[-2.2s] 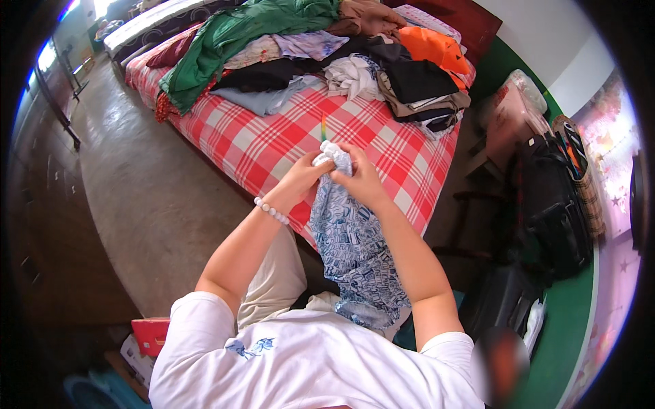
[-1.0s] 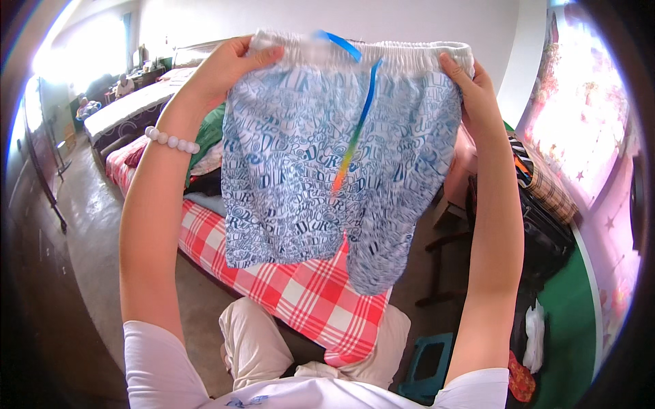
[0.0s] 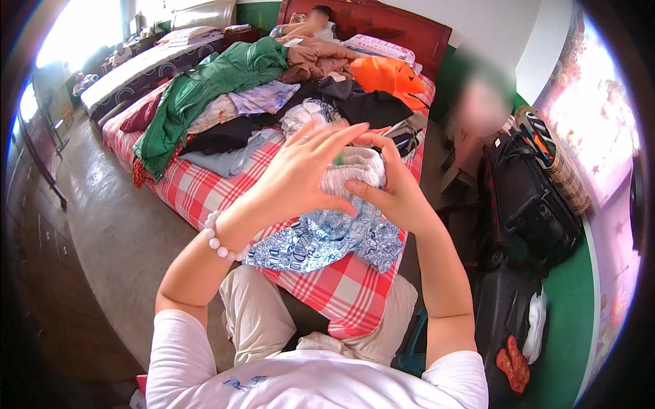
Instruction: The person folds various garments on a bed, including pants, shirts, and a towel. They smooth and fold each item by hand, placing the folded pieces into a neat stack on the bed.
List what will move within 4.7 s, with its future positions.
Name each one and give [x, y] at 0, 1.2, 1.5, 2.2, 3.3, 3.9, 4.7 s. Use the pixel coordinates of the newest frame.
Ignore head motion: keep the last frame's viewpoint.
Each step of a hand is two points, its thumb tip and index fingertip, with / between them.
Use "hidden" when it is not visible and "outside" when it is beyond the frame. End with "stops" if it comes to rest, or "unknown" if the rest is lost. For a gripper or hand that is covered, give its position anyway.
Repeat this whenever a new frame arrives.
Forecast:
blue and white patterned shorts: [338, 225] [332, 164] [321, 165] [318, 234] [318, 229] [340, 235] [303, 236]
left hand: [346, 195]/[358, 126] [369, 73]/[356, 42] [347, 86]/[338, 41] [246, 170]/[242, 168] [382, 268]/[384, 257] [392, 270]/[389, 267] [264, 249]/[260, 241]
right hand: [349, 184]/[361, 139] [333, 241]/[344, 228] [322, 242]/[330, 240] [413, 216]/[415, 218] [387, 202]/[387, 204] [408, 184]/[411, 176] [278, 169]/[284, 154]

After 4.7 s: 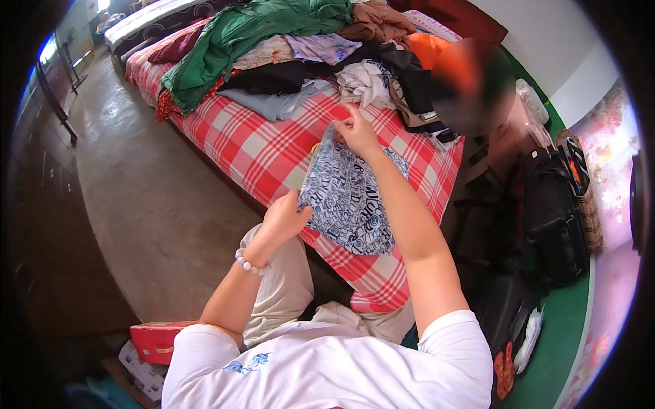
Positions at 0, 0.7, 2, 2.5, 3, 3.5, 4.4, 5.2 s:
blue and white patterned shorts: [348, 199] [366, 193] [422, 191] [435, 174] [431, 78] [428, 79] [442, 92] [442, 92]
white shirt with patterned navy trim: [364, 83] [364, 83] [364, 83] [364, 83] [364, 83] [366, 80] [390, 192] [349, 204]
left hand: [306, 207]/[301, 197] [324, 177]/[313, 144] [354, 200]/[355, 158] [379, 182]/[385, 142] [417, 88]/[409, 68] [367, 93]/[364, 82] [360, 239]/[354, 242] [287, 140]/[304, 137]
right hand: [334, 124]/[341, 110] [397, 202]/[410, 183] [441, 211]/[448, 205] [442, 195]/[442, 170] [436, 90]/[443, 79] [423, 94]/[429, 87] [392, 233]/[397, 223] [397, 230]/[392, 219]

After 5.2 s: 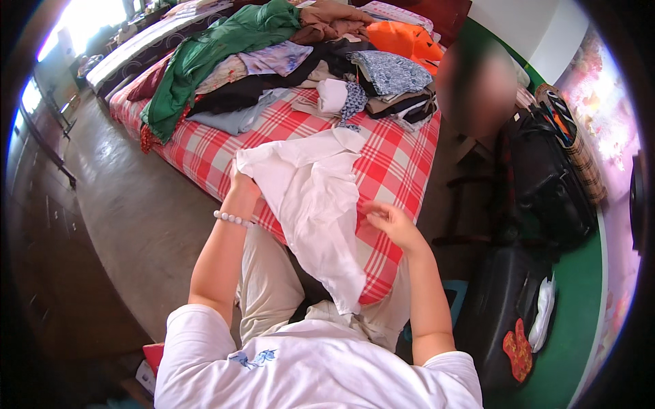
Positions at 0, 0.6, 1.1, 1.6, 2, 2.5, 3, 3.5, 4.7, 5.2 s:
white shirt with patterned navy trim: [315, 199] [310, 200] [305, 178] [328, 141] [331, 194] [324, 196] [318, 196] [337, 133] [327, 187] [316, 195]
left hand: [250, 150]/[266, 144] [270, 158]/[278, 154] [244, 111]/[263, 106] [196, 95]/[214, 91] [235, 149]/[245, 155] [236, 153]/[241, 156] [214, 153]/[226, 155] [198, 58]/[208, 58] [213, 209]/[218, 212] [226, 216]/[227, 213]
right hand: [368, 217]/[363, 208] [347, 160]/[339, 158] [364, 148]/[350, 154] [506, 117]/[493, 102] [429, 171]/[428, 173] [396, 198]/[394, 215] [414, 194]/[403, 188] [481, 82]/[480, 80] [450, 239]/[450, 234] [444, 240]/[442, 236]

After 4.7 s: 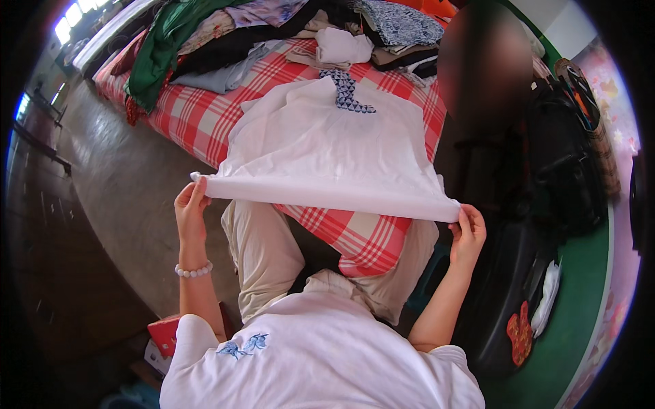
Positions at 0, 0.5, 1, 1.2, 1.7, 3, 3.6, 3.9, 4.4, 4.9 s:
white shirt with patterned navy trim: [327, 148] [318, 157] [320, 156] [330, 153] [338, 160] [333, 90] [320, 178] [330, 120] [328, 219] [337, 230]
left hand: [200, 179]/[207, 181] [216, 184]/[217, 180] [210, 183]/[214, 186] [204, 186]/[204, 184] [203, 194]/[200, 178] [182, 80]/[188, 72] [175, 156]/[176, 146] [142, 132]/[143, 121] [154, 226]/[146, 210] [364, 176]/[361, 160]
right hand: [464, 210]/[463, 205] [456, 210]/[455, 205] [463, 213]/[460, 207] [454, 212]/[455, 205] [453, 217]/[457, 205] [507, 130]/[500, 121] [494, 205]/[493, 198] [538, 190]/[535, 180] [525, 257]/[523, 247] [374, 195]/[392, 167]

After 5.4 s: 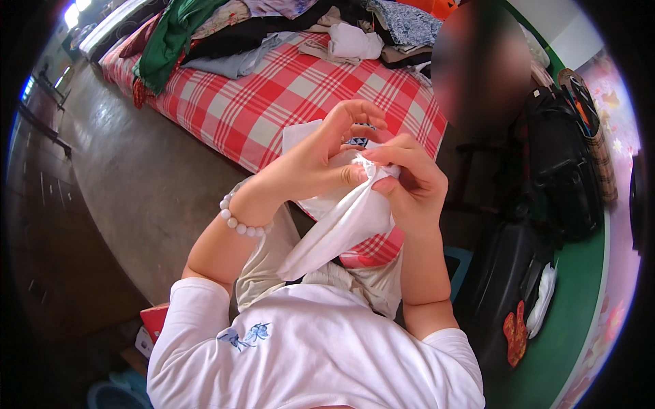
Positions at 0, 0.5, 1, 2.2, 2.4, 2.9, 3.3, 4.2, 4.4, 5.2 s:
white shirt with patterned navy trim: [343, 215] [363, 177] [390, 86] [346, 143] [347, 154] stops
left hand: [371, 182]/[382, 122] [346, 214]/[335, 152] [223, 27]/[251, 10] [272, 188]/[286, 180] [267, 201]/[283, 191] [384, 161]/[376, 151] [351, 138]/[347, 128] [369, 158]/[358, 125] [365, 164]/[370, 121] [375, 170]/[373, 131]
right hand: [367, 190]/[374, 162] [411, 123]/[419, 115] [578, 81]/[566, 71] [394, 216]/[394, 211] [392, 233]/[391, 224] [410, 167]/[413, 170] [409, 180]/[415, 178] [420, 191]/[419, 183] [408, 186]/[408, 166] [417, 203]/[420, 194]

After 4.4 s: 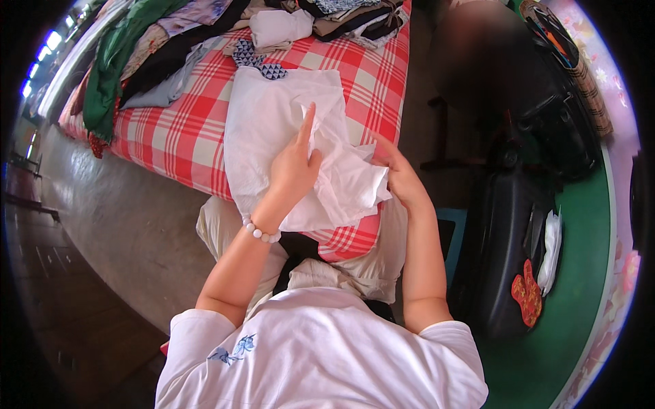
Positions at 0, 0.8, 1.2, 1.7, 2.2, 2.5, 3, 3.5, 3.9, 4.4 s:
white shirt with patterned navy trim: [297, 148] [294, 151] [294, 154] [294, 154] [285, 148] [284, 144] [283, 149] [286, 149] stops
left hand: [315, 155]/[307, 108] [326, 158]/[312, 117] [318, 152]/[304, 118] [302, 156]/[304, 124] [297, 170]/[312, 135] [307, 170]/[322, 133] [323, 163]/[332, 135] [342, 193]/[339, 148] [345, 203]/[347, 166] [346, 202]/[347, 164]
right hand: [370, 165]/[366, 142] [383, 182]/[388, 169] [372, 208]/[372, 184] [368, 195]/[372, 169] [340, 156]/[339, 144] [324, 203]/[307, 191] [331, 203]/[333, 193] [365, 193]/[372, 185] [325, 105]/[339, 101] [333, 79]/[341, 64]

